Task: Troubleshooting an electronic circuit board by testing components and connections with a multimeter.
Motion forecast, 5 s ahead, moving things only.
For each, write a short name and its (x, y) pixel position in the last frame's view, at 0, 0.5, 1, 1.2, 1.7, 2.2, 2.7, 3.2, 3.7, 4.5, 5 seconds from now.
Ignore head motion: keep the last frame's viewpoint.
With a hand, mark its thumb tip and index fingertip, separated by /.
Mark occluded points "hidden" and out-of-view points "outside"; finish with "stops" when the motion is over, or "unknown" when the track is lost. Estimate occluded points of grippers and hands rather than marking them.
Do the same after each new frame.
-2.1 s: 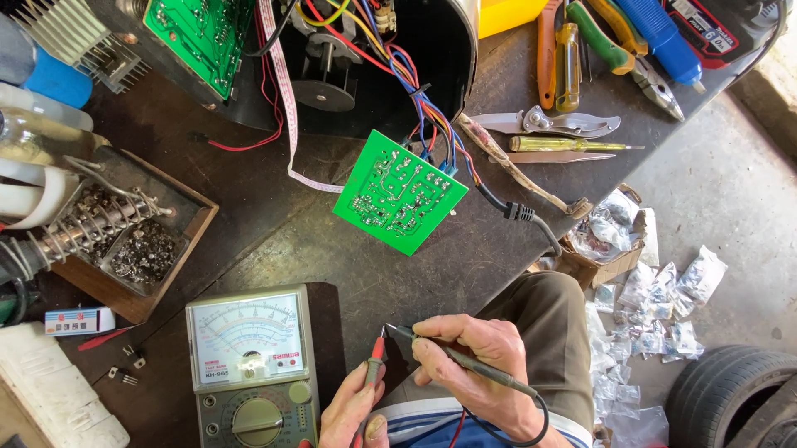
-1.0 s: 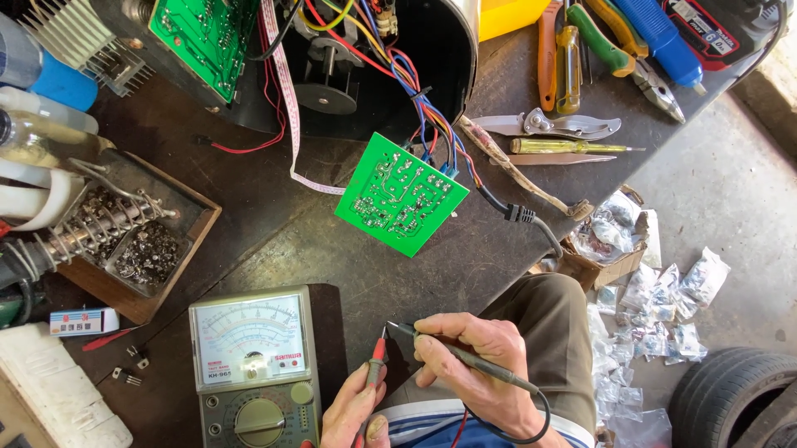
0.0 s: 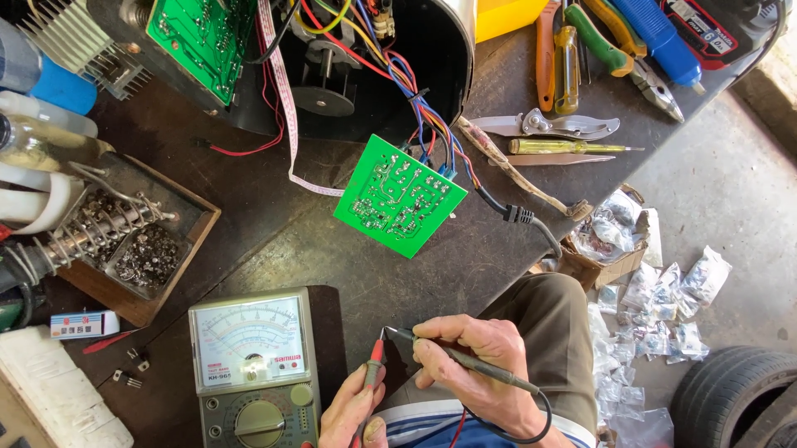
red-tipped multimeter probe: (371, 375) (372, 376) (373, 376) (373, 376) (368, 376) (368, 379) (383, 381) (415, 422) (517, 408) (471, 371) (467, 366)
black multimeter probe: (462, 358) (461, 358) (460, 358) (463, 359) (466, 363) (462, 386) (463, 402) (399, 432) (356, 419) (339, 398) (341, 396)
left hand: (376, 419)/(374, 382) (376, 419)/(375, 383) (374, 412)/(376, 371) (378, 421)/(373, 383) (372, 423)/(369, 386) (376, 427)/(368, 385) (389, 413)/(391, 397) (424, 425)/(446, 424) (363, 436)/(375, 381) (363, 382)/(353, 361) (365, 376)/(356, 359)
right hand: (421, 343)/(414, 337) (420, 342)/(416, 337) (420, 341)/(415, 335) (421, 343)/(419, 338) (424, 343)/(421, 340) (423, 370)/(428, 363) (428, 401)/(423, 383) outside (489, 411)/(472, 396) (435, 354)/(436, 364) (430, 352)/(432, 357)

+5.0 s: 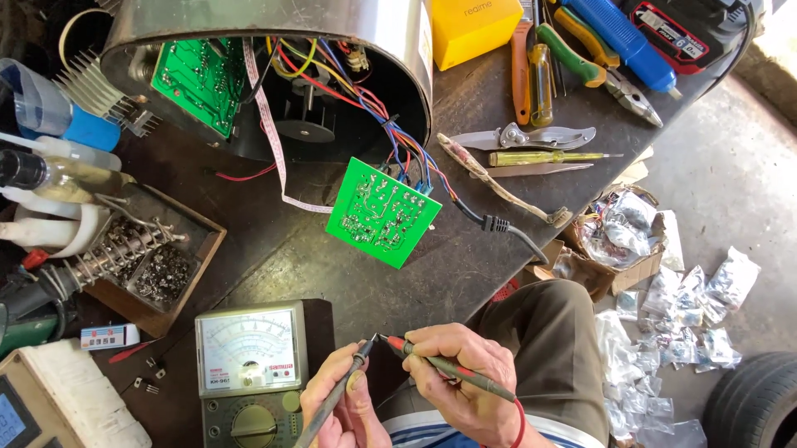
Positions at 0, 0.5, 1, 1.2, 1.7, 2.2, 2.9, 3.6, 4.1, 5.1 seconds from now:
black multimeter probe: (334, 396) (334, 398) (335, 397) (335, 397) (334, 400) (336, 401) (338, 399) (351, 392) stops
left hand: (356, 378)/(349, 362) (357, 378)/(351, 362) (357, 378)/(352, 363) (357, 378)/(351, 363) (356, 384)/(347, 367) (357, 382)/(350, 366) (358, 381)/(352, 367) (370, 379)/(361, 360) stops
right hand: (414, 353)/(415, 358) (415, 352)/(415, 358) (414, 352)/(414, 357) (414, 353)/(413, 356) (415, 352)/(414, 357) (415, 353)/(414, 357) (415, 351)/(415, 356) (425, 342)/(425, 345) (423, 341)/(421, 347) (426, 339)/(426, 340)

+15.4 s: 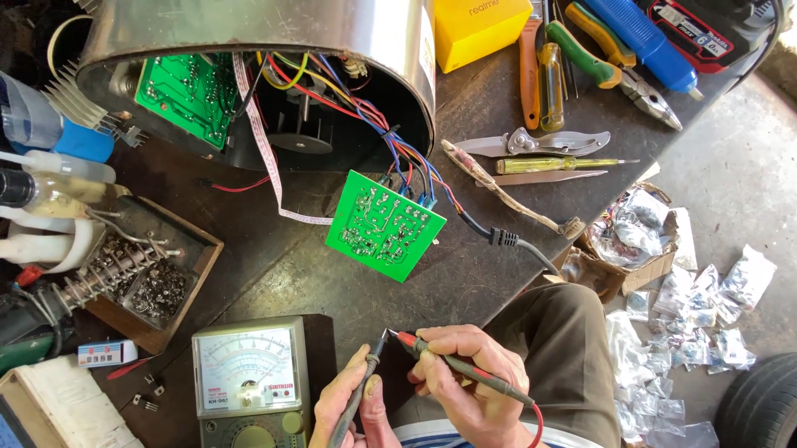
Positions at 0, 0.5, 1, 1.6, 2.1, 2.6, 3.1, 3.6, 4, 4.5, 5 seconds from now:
black multimeter probe: (354, 399) (351, 399) (350, 405) (349, 415) (348, 415) (351, 412) (350, 410) (351, 410) (349, 407) (341, 397) (343, 397)
left hand: (372, 382)/(363, 364) (371, 382)/(365, 364) (371, 386)/(362, 368) (370, 402)/(356, 386) (368, 402)/(357, 384) (370, 401)/(356, 384) (370, 402)/(356, 385) (371, 402)/(356, 386) (369, 398)/(354, 383) (364, 381)/(351, 363) (364, 380)/(352, 363)

